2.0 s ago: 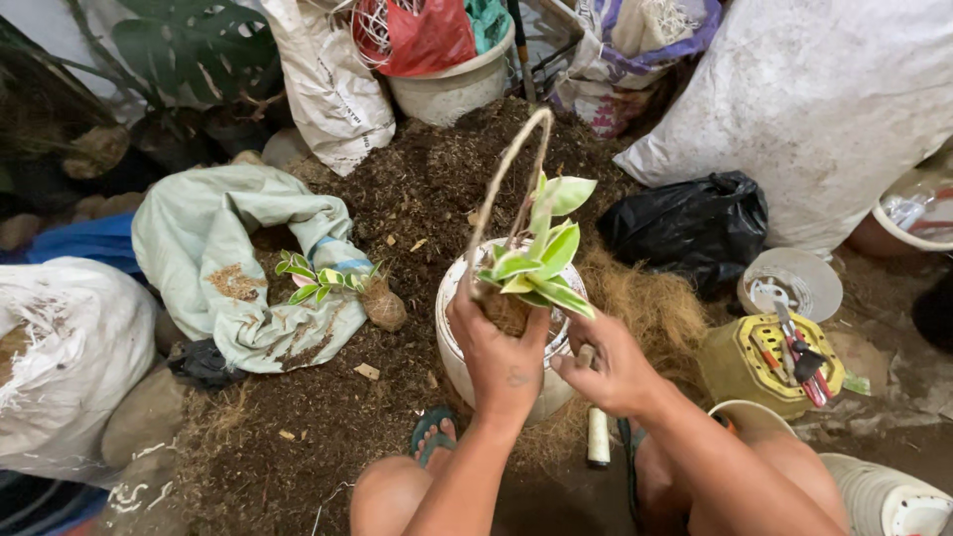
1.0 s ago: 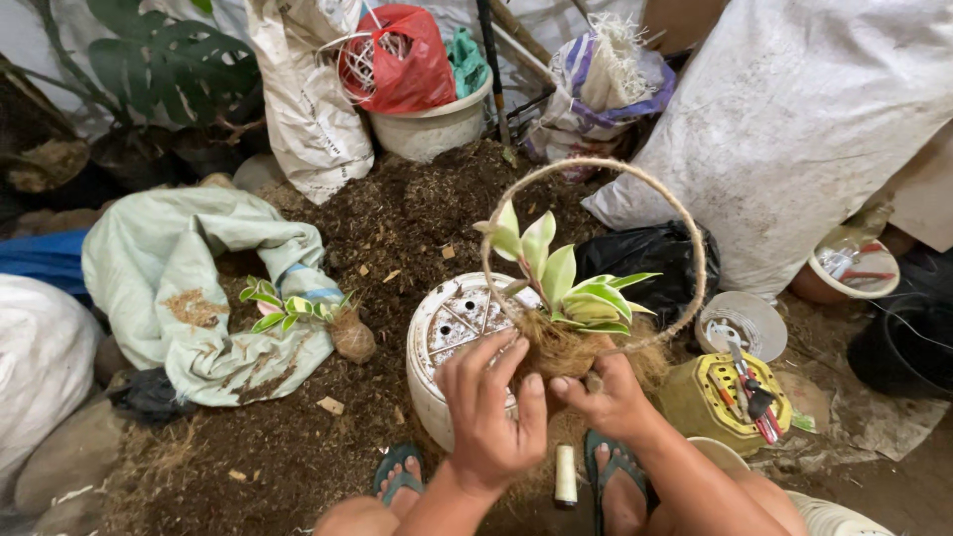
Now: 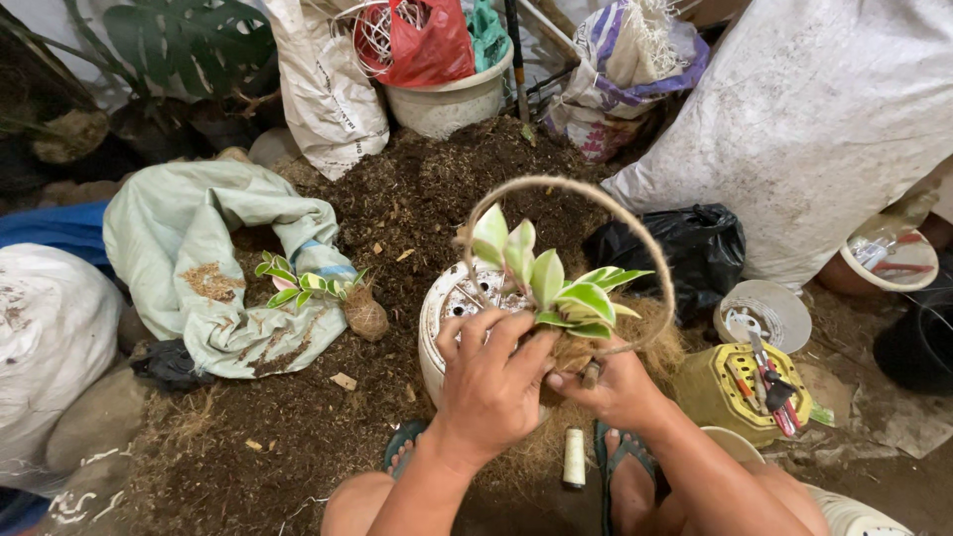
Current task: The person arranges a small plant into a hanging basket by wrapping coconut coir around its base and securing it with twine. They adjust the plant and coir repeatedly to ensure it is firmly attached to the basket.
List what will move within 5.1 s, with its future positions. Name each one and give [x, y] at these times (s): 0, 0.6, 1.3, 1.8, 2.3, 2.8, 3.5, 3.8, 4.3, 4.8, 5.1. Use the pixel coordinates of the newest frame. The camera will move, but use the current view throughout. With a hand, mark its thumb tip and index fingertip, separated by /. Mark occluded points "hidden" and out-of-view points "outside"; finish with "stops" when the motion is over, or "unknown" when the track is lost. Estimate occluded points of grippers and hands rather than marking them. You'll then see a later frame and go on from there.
variegated plant with coir base and twine hoop: [563, 310] [551, 314] [576, 299] [541, 296] [529, 324] [461, 308] [531, 322] [568, 358] [478, 301] [446, 297] [484, 307]
small brown stick-like tool: [591, 374] [583, 383] [590, 368] [569, 366] [584, 387] [722, 301] [727, 279] [726, 277] [808, 272] [840, 352] [759, 382]
left hand: [541, 362]/[549, 331] [540, 376]/[549, 336] [568, 386]/[546, 332] [523, 337]/[493, 294] [550, 391]/[561, 328] [479, 353]/[501, 304] [558, 365]/[535, 326] [546, 351]/[522, 320] [526, 348]/[507, 310] [484, 316]/[468, 296] [525, 347]/[501, 319]
right hand: [554, 380]/[558, 321] [546, 389]/[542, 337] [554, 366]/[558, 316] [529, 370]/[540, 311] [545, 406]/[530, 336] [684, 282]/[663, 292] [693, 271]/[692, 272] [694, 267]/[690, 271] [789, 289]/[791, 270] [827, 359]/[840, 349] [744, 410]/[771, 387]

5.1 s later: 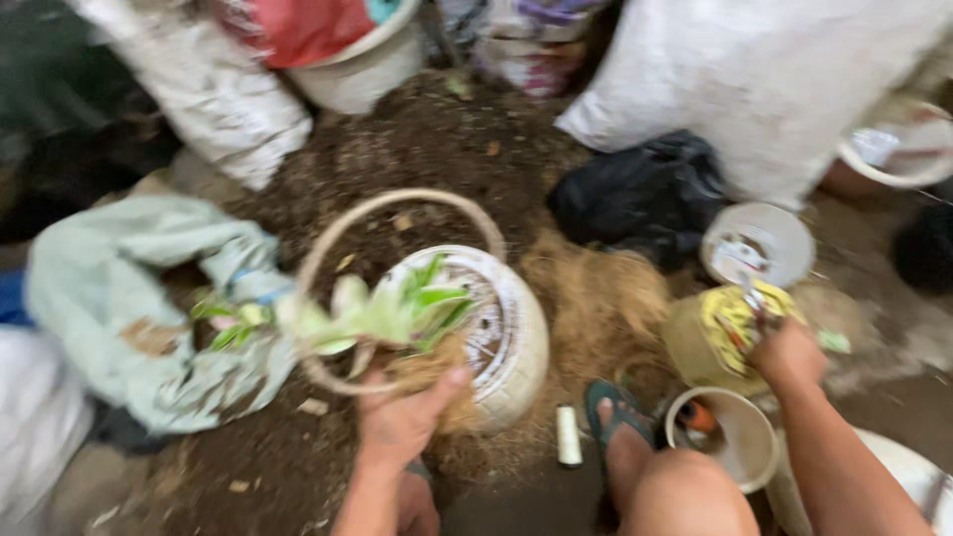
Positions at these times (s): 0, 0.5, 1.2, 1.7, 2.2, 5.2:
variegated plant with coir base and twine hoop: [405, 331] [456, 307] [436, 190] [370, 78] [350, 30] [384, 165]
left hand: [456, 371]/[430, 338] [492, 345]/[477, 320] [377, 389]/[328, 332] [219, 501]/[235, 450] [243, 457]/[250, 424] unknown
right hand: [749, 355]/[779, 326] [720, 336]/[777, 321] [442, 272]/[457, 236] [375, 110]/[390, 116] [324, 28]/[367, 29] [365, 211]/[416, 198]

